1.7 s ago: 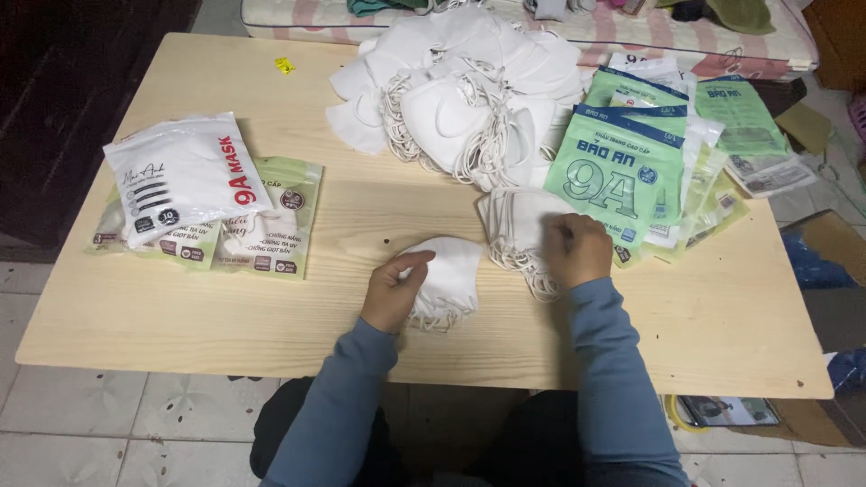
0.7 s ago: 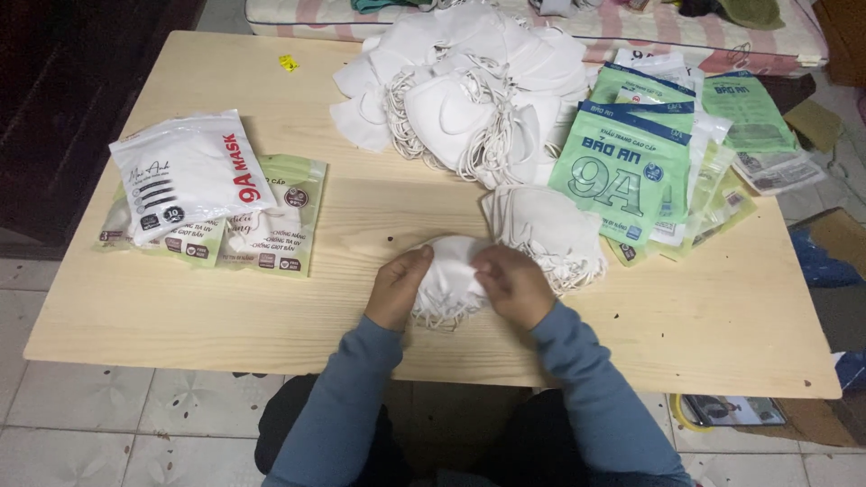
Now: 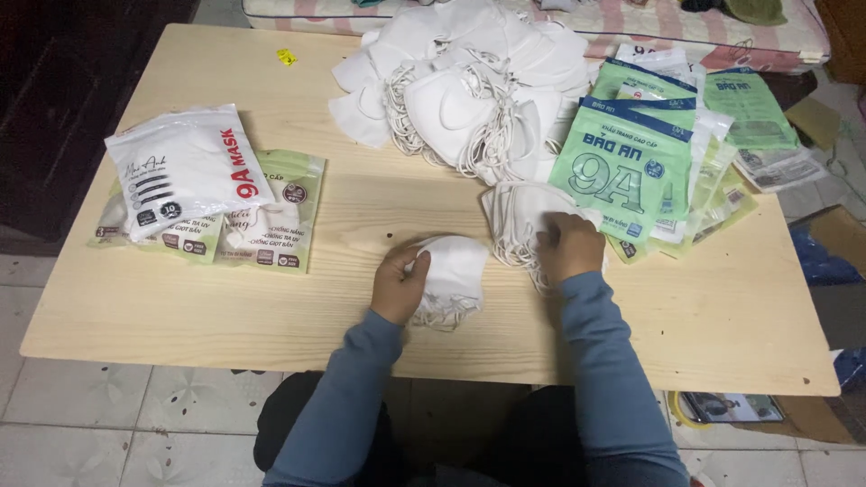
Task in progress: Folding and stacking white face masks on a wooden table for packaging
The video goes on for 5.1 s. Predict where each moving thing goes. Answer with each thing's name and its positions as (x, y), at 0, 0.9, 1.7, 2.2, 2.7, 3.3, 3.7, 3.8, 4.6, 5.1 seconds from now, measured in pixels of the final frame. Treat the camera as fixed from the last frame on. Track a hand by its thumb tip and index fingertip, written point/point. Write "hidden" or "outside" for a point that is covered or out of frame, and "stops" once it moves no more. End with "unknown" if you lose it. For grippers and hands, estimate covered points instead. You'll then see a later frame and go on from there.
white face mask: (541, 218) (455, 263) (458, 262) (455, 269) (453, 268) hidden hidden hidden hidden hidden
white face mask: hidden (545, 217) (545, 217) (541, 217) (533, 231) (451, 272) (462, 268) (464, 267) (451, 270) hidden
white face mask: hidden hidden hidden hidden hidden (545, 216) (545, 216) (545, 216) (523, 230) (451, 268)
right hand: (539, 236)/(549, 218) (480, 268)/(476, 259) (505, 242)/(502, 236) (538, 233)/(542, 222) (521, 243)/(525, 236) (461, 280)/(458, 273) (535, 231)/(537, 221) (543, 233)/(548, 218) (526, 240)/(527, 234) (468, 273)/(466, 268)

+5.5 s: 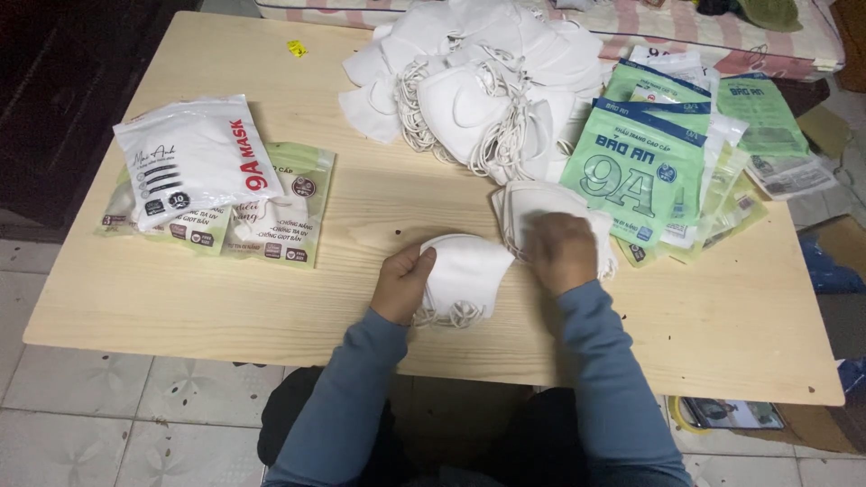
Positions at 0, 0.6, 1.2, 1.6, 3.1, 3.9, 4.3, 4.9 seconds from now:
stack of white face masks: (461, 277) (455, 280) (447, 277) (451, 277) (444, 271) (455, 275) (456, 278) (448, 277)
white face mask: (549, 212) (552, 219) (452, 268) (452, 265) hidden hidden hidden hidden
white face mask: hidden hidden (552, 219) (552, 219) (449, 256) (459, 264) (461, 268) hidden
white face mask: hidden hidden hidden hidden (546, 218) (542, 213) (543, 214) (452, 263)
left hand: (432, 249)/(444, 247) (424, 248)/(433, 239) (419, 239)/(432, 235) (435, 249)/(440, 232) (409, 233)/(422, 229) (423, 251)/(411, 213) (429, 256)/(442, 241) (427, 242)/(436, 247)
right hand: (530, 234)/(532, 219) (553, 227)/(553, 220) (466, 276)/(464, 269) (468, 269)/(464, 261) (459, 287)/(449, 280) (539, 241)/(541, 223) (550, 229)/(549, 217) (466, 286)/(457, 274)

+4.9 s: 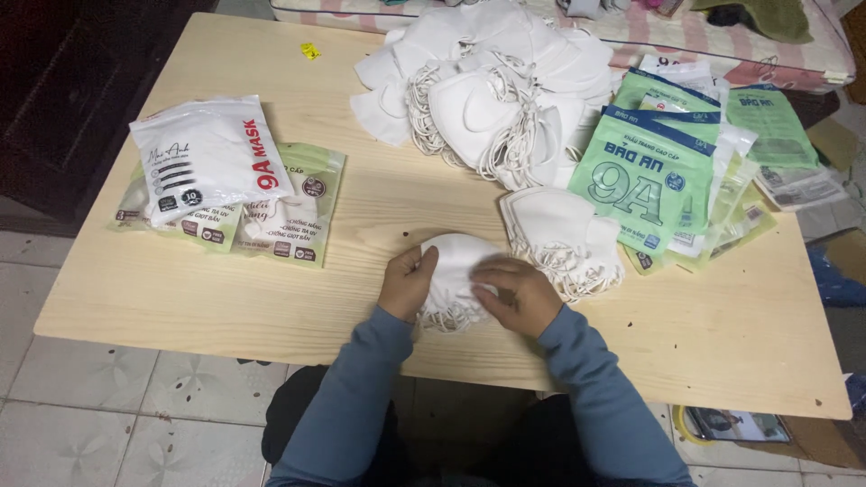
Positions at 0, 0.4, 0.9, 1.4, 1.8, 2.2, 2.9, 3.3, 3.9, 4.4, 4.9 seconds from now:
white face mask: (552, 222) (552, 222) (549, 220) (464, 259) (457, 260) (459, 264) (477, 269) (472, 278) stops
left hand: (434, 245)/(443, 250) (433, 251)/(439, 251) (429, 245)/(433, 235) (419, 241)/(434, 236) (421, 244)/(439, 245) (434, 242)/(443, 239) (430, 245)/(434, 239) stops
right hand: (474, 289)/(465, 277) (550, 246)/(552, 228) (555, 239)/(553, 227) (497, 265)/(495, 249) (464, 290)/(457, 276) (458, 295)/(450, 282) (548, 232)/(547, 218) (556, 239)/(554, 234) (537, 246)/(537, 243) (548, 233)/(547, 223) (539, 244)/(570, 204)

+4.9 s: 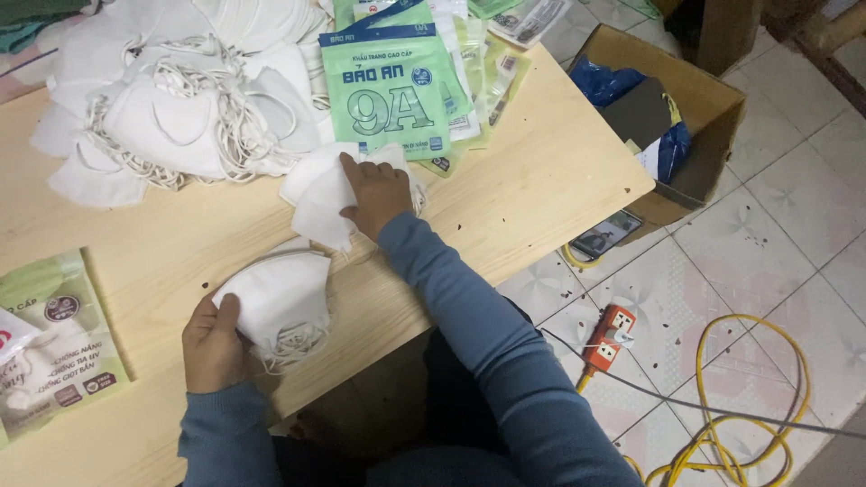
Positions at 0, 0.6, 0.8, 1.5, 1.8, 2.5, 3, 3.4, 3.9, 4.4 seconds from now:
white face mask: (329, 203) (323, 192) (295, 207) (266, 280) (264, 282) (267, 287) (269, 290) (268, 294) (286, 293) (288, 291)
white face mask: hidden hidden hidden (329, 180) (329, 180) (329, 180) (329, 180) (329, 180) (327, 184) (341, 199)
left hand: (227, 294)/(232, 281) (225, 295)/(232, 282) (224, 295)/(228, 283) (211, 291)/(224, 277) (219, 291)/(225, 281) (242, 292)/(170, 268) (235, 294)/(227, 272) (244, 294)/(240, 273) (241, 290)/(242, 274) (241, 288)/(246, 277)
right hand: (345, 208)/(345, 155) (341, 171)/(342, 165) (332, 179)/(337, 174) (284, 248)/(291, 238) (282, 251)/(287, 239) (269, 264)/(261, 242) (316, 215)/(310, 198) (344, 206)/(342, 182) (345, 186)/(344, 180) (349, 199)/(355, 172)

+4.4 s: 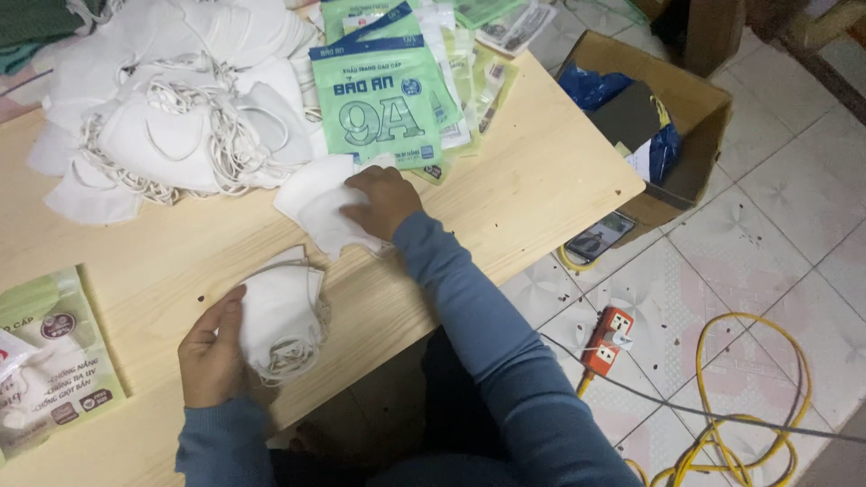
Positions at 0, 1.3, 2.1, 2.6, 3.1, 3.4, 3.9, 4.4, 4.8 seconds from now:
white face mask: (333, 211) (290, 303) (287, 303) (286, 302) hidden hidden hidden hidden hidden
white face mask: hidden (322, 200) (343, 215) (351, 210) (303, 258) (281, 293) (309, 241) (291, 285) (278, 305)
left hand: (235, 303)/(241, 292) (245, 298)/(258, 293) (244, 302)/(254, 293) (243, 300)/(257, 295) (220, 298)/(247, 290) (217, 295)/(248, 284) (221, 304)/(237, 295) (239, 305)/(249, 296) (227, 312)/(235, 302)
right hand: (341, 211)/(347, 184) (329, 212)/(327, 200) (359, 198)/(359, 186) (358, 193)/(358, 175) (314, 230)/(309, 217) (290, 270)/(287, 258) (325, 200)/(318, 200) (310, 232)/(307, 227) (290, 233)/(282, 227)

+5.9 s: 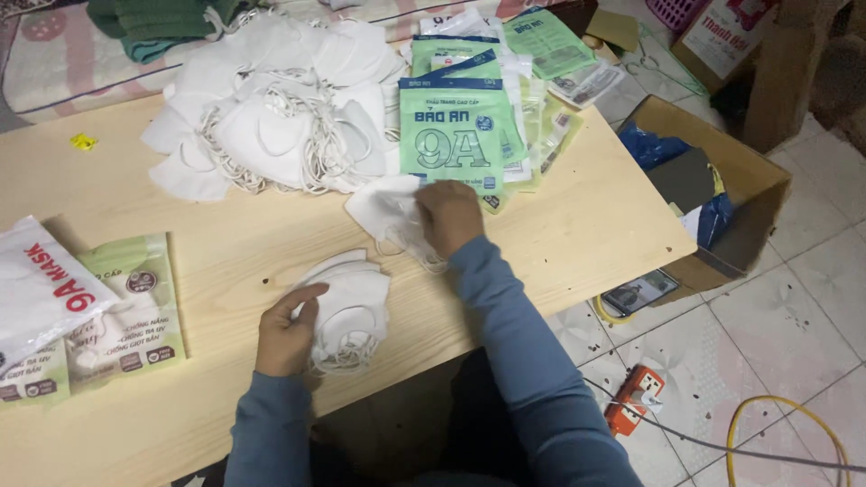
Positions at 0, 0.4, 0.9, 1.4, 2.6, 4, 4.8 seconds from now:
stack of white face masks: (346, 311) (349, 309) (346, 307) (351, 313) (339, 300) (336, 297) (343, 295)
white face mask: (405, 214) (420, 222) (426, 239) (356, 290) (336, 286) hidden hidden
white face mask: hidden hidden hidden (386, 206) (372, 209) (329, 278) (338, 281)
left hand: (312, 302)/(325, 286) (322, 304)/(330, 289) (316, 296)/(323, 281) (308, 280)/(322, 285) (288, 285)/(298, 273) (287, 285)/(295, 284) (302, 284)/(305, 273)
right hand: (418, 205)/(414, 192) (422, 214)/(419, 200) (437, 213)/(440, 209) (365, 249)/(360, 243) (392, 224)/(393, 218) (419, 215)/(423, 204) (429, 222)/(453, 167)

